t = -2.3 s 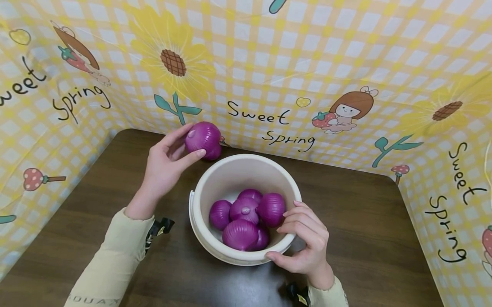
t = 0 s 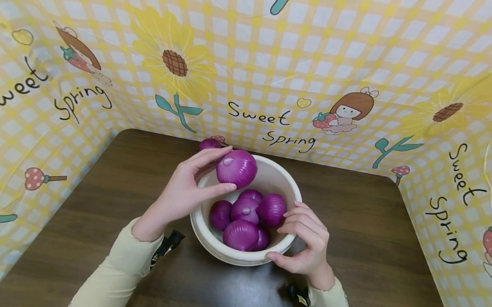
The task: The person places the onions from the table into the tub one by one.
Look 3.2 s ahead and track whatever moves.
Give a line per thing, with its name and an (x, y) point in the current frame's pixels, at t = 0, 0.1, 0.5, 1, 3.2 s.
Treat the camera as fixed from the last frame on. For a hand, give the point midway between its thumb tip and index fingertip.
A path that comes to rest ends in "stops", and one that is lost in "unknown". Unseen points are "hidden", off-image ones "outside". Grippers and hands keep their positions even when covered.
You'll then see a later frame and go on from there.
purple onion: (237, 169) (237, 169) (245, 173) (242, 185) (242, 185)
left hand: (225, 168) (226, 168) (233, 171) (231, 166) (203, 146)

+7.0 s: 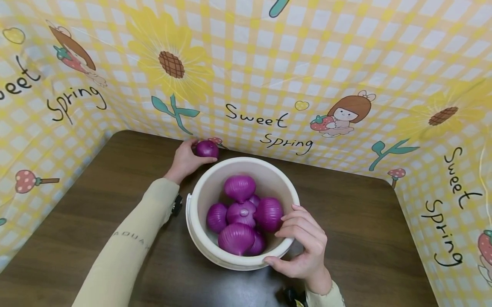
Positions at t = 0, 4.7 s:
left hand: (201, 149) (189, 150)

